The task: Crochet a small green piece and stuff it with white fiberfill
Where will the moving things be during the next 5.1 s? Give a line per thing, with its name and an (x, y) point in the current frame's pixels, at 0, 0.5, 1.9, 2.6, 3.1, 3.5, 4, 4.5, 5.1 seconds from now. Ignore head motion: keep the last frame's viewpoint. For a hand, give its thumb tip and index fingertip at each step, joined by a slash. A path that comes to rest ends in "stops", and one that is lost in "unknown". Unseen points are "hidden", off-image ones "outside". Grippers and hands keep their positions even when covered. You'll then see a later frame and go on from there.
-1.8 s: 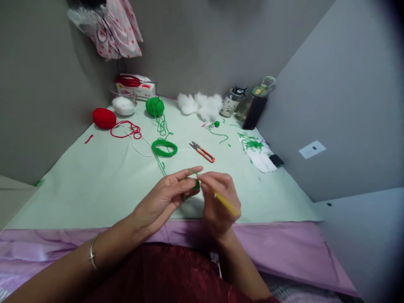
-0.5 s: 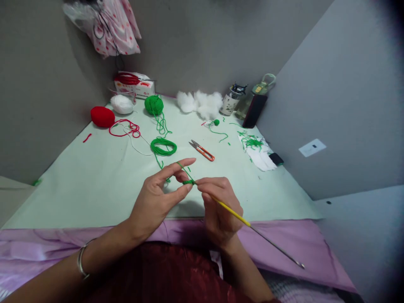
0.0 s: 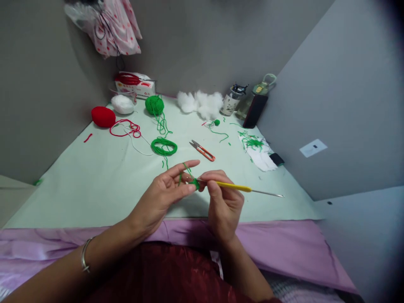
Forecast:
yellow-handled crochet hook: (239, 188) (218, 211) (240, 179) (236, 181) (234, 207) (239, 183) (241, 181) (239, 175) (237, 183)
small green crochet piece: (196, 184) (192, 188) (193, 182) (193, 182) (187, 181) (193, 182) (190, 179) (193, 182) (195, 183)
left hand: (198, 182)/(197, 159) (198, 179)/(201, 168) (195, 178)/(197, 160) (196, 179)/(199, 163) (194, 182)/(194, 161) (195, 179)/(195, 160) (193, 177)/(196, 163) (195, 179)/(197, 164) (197, 180)/(198, 161)
right hand: (211, 179)/(202, 179) (201, 185)/(193, 179) (216, 176)/(205, 178) (209, 175)/(202, 175) (201, 190)/(191, 185) (212, 177)/(204, 178) (217, 176)/(207, 176) (219, 173)/(207, 176) (211, 177)/(203, 178)

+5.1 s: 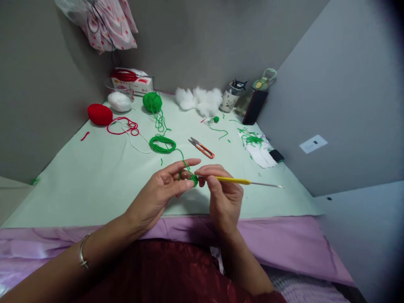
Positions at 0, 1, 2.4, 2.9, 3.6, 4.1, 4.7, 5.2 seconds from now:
yellow-handled crochet hook: (237, 180) (238, 175) (234, 170) (219, 207) (238, 174) (226, 200) (231, 166) (227, 207)
right hand: (210, 175)/(201, 175) (214, 174)/(202, 176) (215, 169)/(205, 173) (199, 183)/(189, 178) (217, 171)/(208, 175) (202, 180)/(195, 173) (214, 165)/(203, 169) (201, 183)/(191, 176)

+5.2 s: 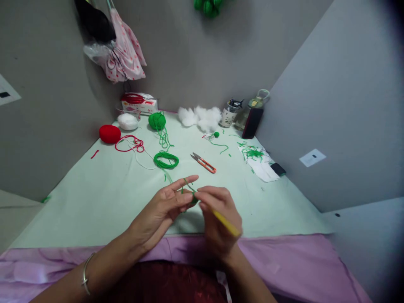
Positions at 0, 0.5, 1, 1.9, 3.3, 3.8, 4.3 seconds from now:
yellow-handled crochet hook: (229, 226) (207, 231) (227, 181) (239, 194) (211, 231) (215, 223) (236, 188)
small green crochet piece: (194, 199) (186, 195) (190, 190) (198, 193) (192, 198) (195, 195) (199, 193)
right hand: (203, 201)/(194, 194) (196, 200)/(186, 193) (209, 178)/(201, 181) (213, 186)/(205, 187) (199, 201)/(190, 194) (200, 197)/(192, 191) (214, 185)/(206, 185)

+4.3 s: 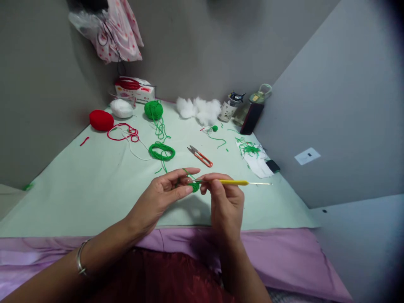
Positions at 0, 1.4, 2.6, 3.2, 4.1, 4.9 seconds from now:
yellow-handled crochet hook: (234, 183) (240, 187) (232, 195) (234, 181) (236, 200) (205, 225)
left hand: (197, 186)/(200, 171) (193, 182)/(195, 168) (197, 185)/(197, 166) (196, 185)/(200, 171) (193, 183)/(193, 169) (194, 186)/(193, 164)
right hand: (210, 178)/(203, 178) (215, 182)/(206, 182) (202, 187)/(194, 183) (213, 178)/(203, 180) (209, 191)/(200, 185) (196, 196)/(185, 189)

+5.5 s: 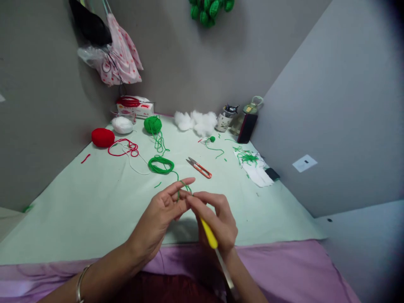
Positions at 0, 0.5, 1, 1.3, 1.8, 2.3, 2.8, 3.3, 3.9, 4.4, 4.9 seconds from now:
yellow-handled crochet hook: (210, 237) (233, 198) (242, 207) (240, 213) (243, 203) (219, 236) (231, 195) (234, 224) (238, 203) (231, 201) (239, 205)
left hand: (196, 196)/(195, 179) (197, 200)/(199, 185) (192, 200)/(194, 184) (191, 202)/(192, 184) (194, 195)/(196, 182) (194, 198)/(198, 186) (193, 202)/(198, 188) (191, 204)/(193, 188) (195, 198)/(194, 181) (197, 201)/(200, 184) (191, 194)/(192, 179)
right hand: (197, 208)/(188, 201) (209, 193)/(201, 194) (214, 202)/(201, 201) (210, 206)/(199, 202) (219, 195)/(209, 197) (200, 209)/(191, 203) (213, 194)/(204, 196) (207, 211)/(196, 206) (213, 197)/(205, 197) (208, 196)/(200, 196) (213, 196)/(205, 197)

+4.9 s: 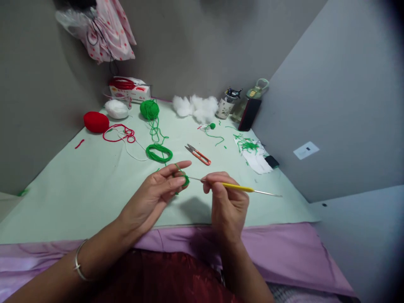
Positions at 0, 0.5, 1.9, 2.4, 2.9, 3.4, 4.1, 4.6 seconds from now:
yellow-handled crochet hook: (239, 188) (232, 176) (233, 184) (231, 179) (229, 198) (227, 205) (233, 180) (232, 177)
small green crochet piece: (186, 182) (191, 188) (189, 186) (188, 192) (192, 184) (191, 186) (190, 189) (193, 190)
left hand: (189, 178)/(191, 163) (193, 184)/(195, 168) (191, 184)/(194, 166) (193, 189)/(197, 169) (195, 181)/(193, 162) (195, 179)/(196, 164) (194, 183)/(196, 166) (195, 187)/(196, 168)
right hand: (212, 180)/(204, 180) (215, 176)/(206, 179) (212, 180)/(205, 181) (216, 178)/(207, 181) (199, 188)/(192, 182) (204, 185)/(198, 178) (218, 178)/(209, 180) (220, 176)/(210, 180)

